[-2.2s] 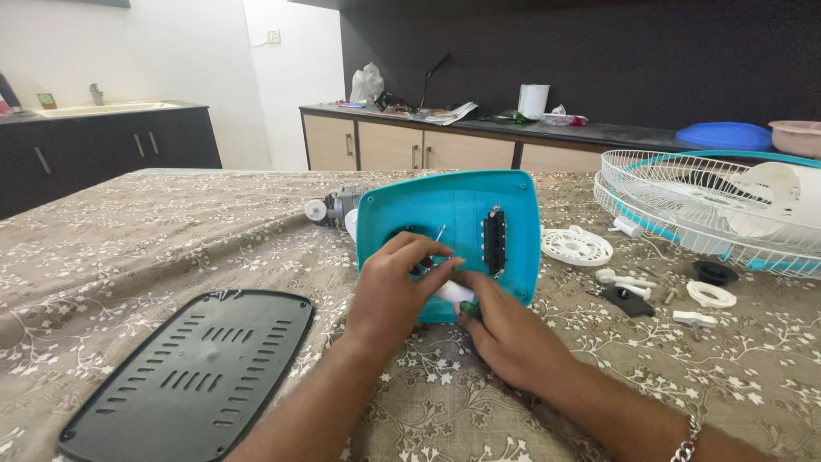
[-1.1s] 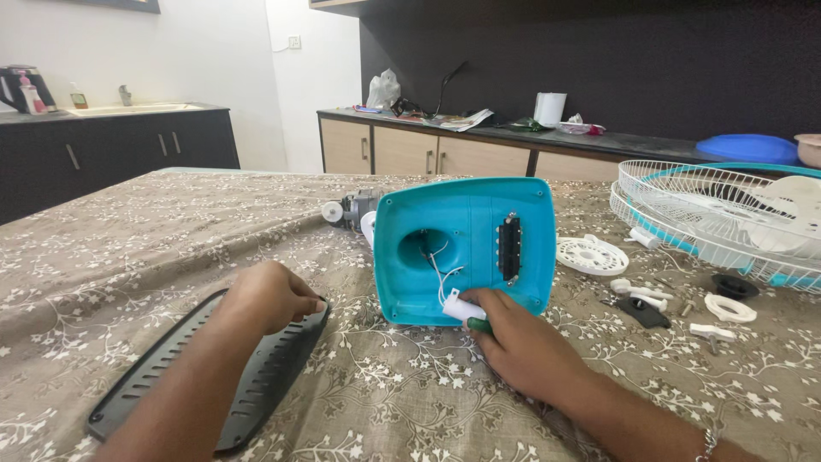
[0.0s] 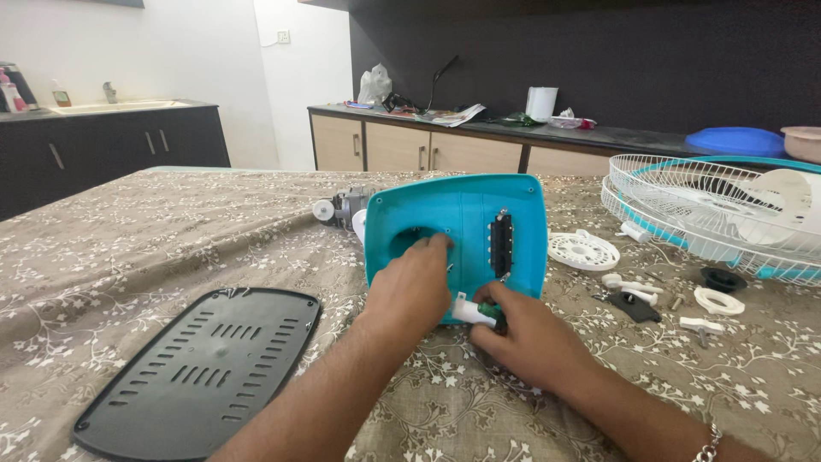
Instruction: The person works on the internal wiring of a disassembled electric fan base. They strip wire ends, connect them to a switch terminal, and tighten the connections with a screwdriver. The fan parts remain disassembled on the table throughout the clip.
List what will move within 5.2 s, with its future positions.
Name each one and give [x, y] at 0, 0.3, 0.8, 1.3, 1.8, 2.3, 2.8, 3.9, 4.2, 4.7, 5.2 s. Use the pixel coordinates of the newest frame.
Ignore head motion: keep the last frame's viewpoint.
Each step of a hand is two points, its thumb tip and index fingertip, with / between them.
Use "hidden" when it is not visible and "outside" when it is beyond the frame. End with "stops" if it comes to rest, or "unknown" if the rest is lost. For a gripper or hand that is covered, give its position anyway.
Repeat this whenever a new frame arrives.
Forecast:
teal fan base: [457, 248] [457, 248] [457, 248] [457, 248] [457, 248] [432, 246] [434, 246] [438, 242] [462, 241] stops
white cylindrical capacitor with leads: [472, 313] [460, 324] [468, 326] [484, 338] [510, 340] [523, 340] [495, 351] [482, 337] [482, 335] [471, 327] [530, 333]
green-handled screwdriver: [493, 314] [494, 311] [483, 295] [481, 280] [510, 263] [538, 264] [501, 297] hidden hidden hidden [597, 317]
left hand: [432, 281]/[441, 251] [436, 285]/[431, 261] [443, 279]/[439, 273] [438, 275]/[435, 267] [450, 268]/[439, 264] [425, 256]/[416, 256] [473, 269]/[475, 280] [460, 278]/[461, 274] [464, 277]/[464, 271] [467, 256]/[471, 250] [466, 271]/[472, 267]
right hand: [474, 332]/[478, 302] [475, 321]/[478, 303] [452, 297]/[464, 315] [458, 279]/[454, 297] [498, 274]/[489, 287] [514, 270]/[507, 282] [466, 297]/[468, 303] [517, 277]/[522, 264] [529, 269]/[531, 259] [485, 253]/[470, 264] [484, 276]/[474, 285]

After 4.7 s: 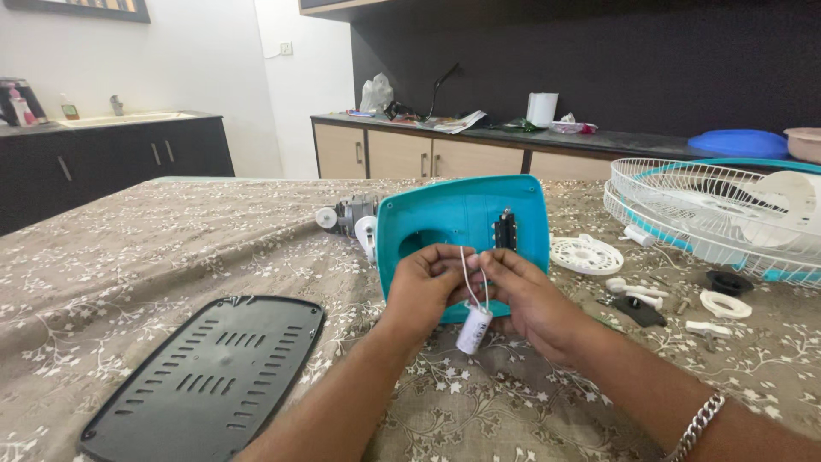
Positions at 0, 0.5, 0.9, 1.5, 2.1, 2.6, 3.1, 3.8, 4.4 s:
white cylindrical capacitor with leads: [473, 331] [533, 337] hidden hidden hidden [538, 334] [473, 340] [464, 329] hidden
green-handled screwdriver: hidden [597, 320] [597, 320] [597, 320] [597, 320] [597, 320] [597, 320] [597, 320] [587, 274]
left hand: [468, 260]/[473, 254] [468, 275]/[474, 271] [476, 287]/[480, 267] [475, 298]/[471, 283] [480, 296]/[479, 278] [471, 269]/[470, 268] [481, 287]/[454, 258] [482, 294]/[478, 283] [487, 335]/[485, 327]
right hand: [486, 257]/[471, 268] [486, 279]/[476, 289] [494, 283]/[491, 281] [492, 292]/[490, 285] [493, 297]/[491, 289] [504, 278]/[500, 275] [502, 273]/[498, 283] [559, 242]/[567, 257] [586, 245]/[587, 248]

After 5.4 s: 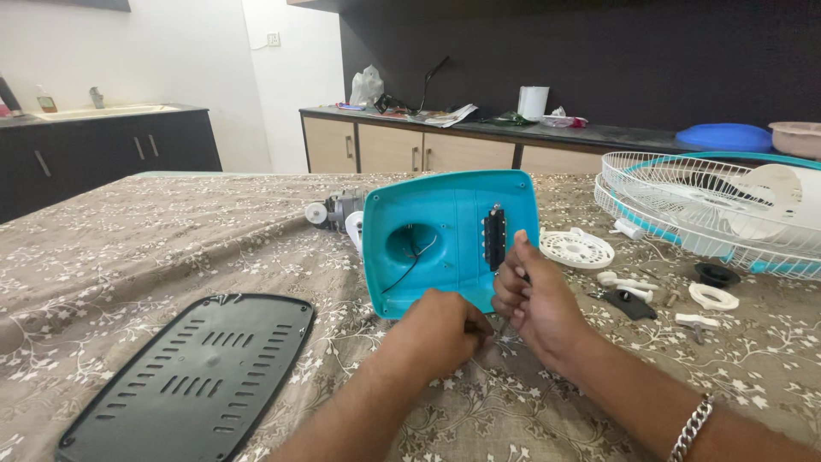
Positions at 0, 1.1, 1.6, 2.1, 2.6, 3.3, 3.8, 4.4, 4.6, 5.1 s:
white cylindrical capacitor with leads: hidden hidden hidden hidden hidden [458, 339] [459, 347] [527, 343] [530, 339] [541, 343]
green-handled screwdriver: [516, 295] [512, 301] [509, 303] [510, 300] [547, 269] [561, 299] [576, 313] hidden hidden hidden
left hand: [476, 341]/[487, 334] [476, 340]/[488, 339] [480, 341]/[484, 339] [477, 340]/[484, 335] [483, 339]/[485, 332] [464, 266]/[474, 267] [461, 269]/[467, 269] [471, 277]/[465, 273] [457, 266]/[455, 266] [473, 298]/[475, 279]
right hand: [524, 231]/[520, 272] [525, 235]/[511, 273] [524, 235]/[515, 274] [524, 231]/[518, 272] [557, 226]/[549, 250] [557, 268]/[562, 246] [468, 286]/[461, 271] [486, 274]/[481, 282] [485, 275]/[489, 284] [485, 292]/[482, 293]

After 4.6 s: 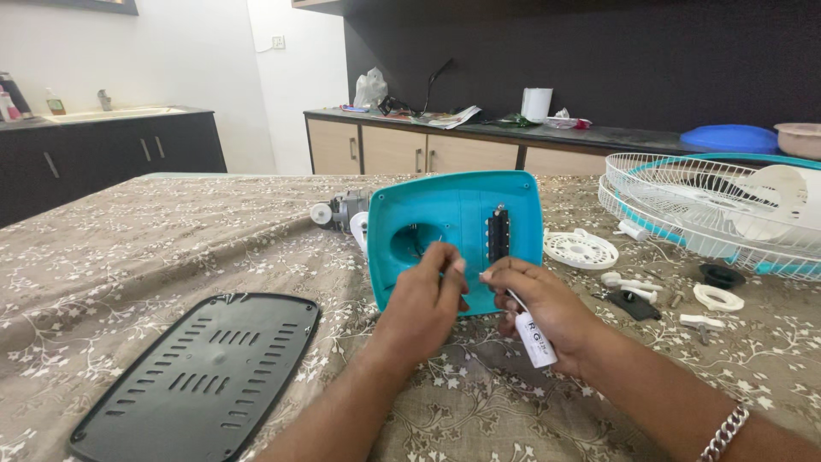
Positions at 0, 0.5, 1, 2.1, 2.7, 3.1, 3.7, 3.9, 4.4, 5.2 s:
white cylindrical capacitor with leads: [535, 340] [546, 344] [544, 346] [545, 349] [548, 350] [546, 341] [551, 350] [555, 351] [556, 355] [555, 349]
left hand: [462, 266]/[461, 267] [479, 298]/[480, 280] [470, 301]/[468, 286] [471, 293]/[467, 291] [467, 316]/[476, 278] [469, 296]/[466, 294] [469, 315]/[473, 285] [474, 306]/[481, 296] [471, 292]/[473, 289] [474, 289]/[474, 298]
right hand: [490, 276]/[494, 285] [490, 293]/[487, 294] [486, 294]/[483, 297] [490, 299]/[487, 296] [492, 298]/[502, 311] [488, 300]/[486, 301] [498, 298]/[487, 307] [498, 298]/[489, 312] [490, 296]/[485, 296] [488, 301]/[485, 292]

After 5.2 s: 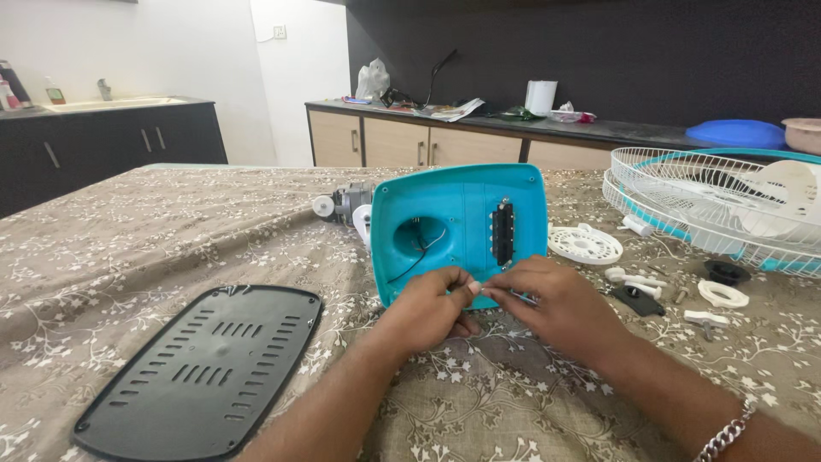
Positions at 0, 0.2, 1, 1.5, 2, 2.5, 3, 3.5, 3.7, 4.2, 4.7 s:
left hand: [477, 286]/[477, 295] [475, 299]/[479, 278] [475, 302]/[472, 293] [468, 291]/[471, 291] [476, 306]/[477, 289] [475, 291]/[472, 299] [483, 303]/[486, 272] [471, 294]/[472, 299] [468, 284]/[471, 285] [474, 296]/[478, 272] [474, 292]/[470, 297]
right hand: [492, 298]/[488, 288] [498, 292]/[490, 296] [493, 299]/[485, 305] [492, 297]/[489, 298] [499, 295]/[486, 307] [490, 303]/[486, 293] [501, 291]/[491, 298] [490, 305]/[485, 293] [492, 292]/[487, 295] [496, 291]/[487, 307] [487, 300]/[489, 303]

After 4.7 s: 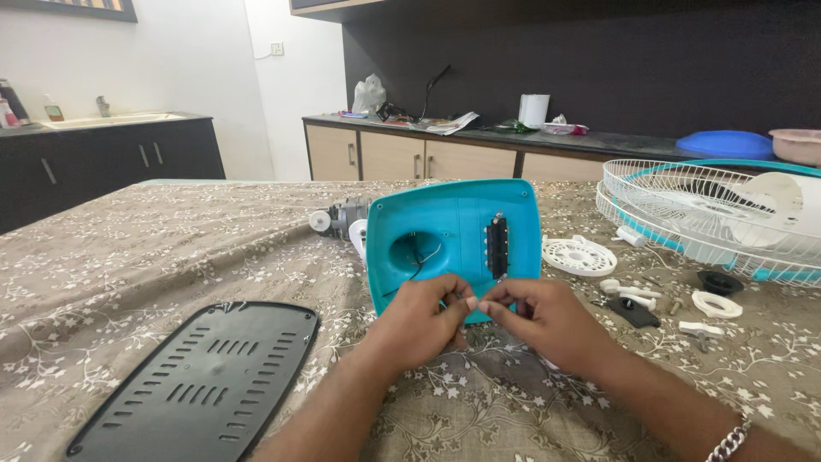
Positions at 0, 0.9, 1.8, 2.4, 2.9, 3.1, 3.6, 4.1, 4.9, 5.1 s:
left hand: [473, 303]/[469, 308] [473, 305]/[471, 304] [472, 305]/[468, 303] [472, 304]/[477, 283] [474, 304]/[469, 308] [465, 306]/[467, 286] [468, 301]/[467, 297] [457, 297]/[459, 285] [466, 308]/[463, 286] [471, 316]/[475, 287]

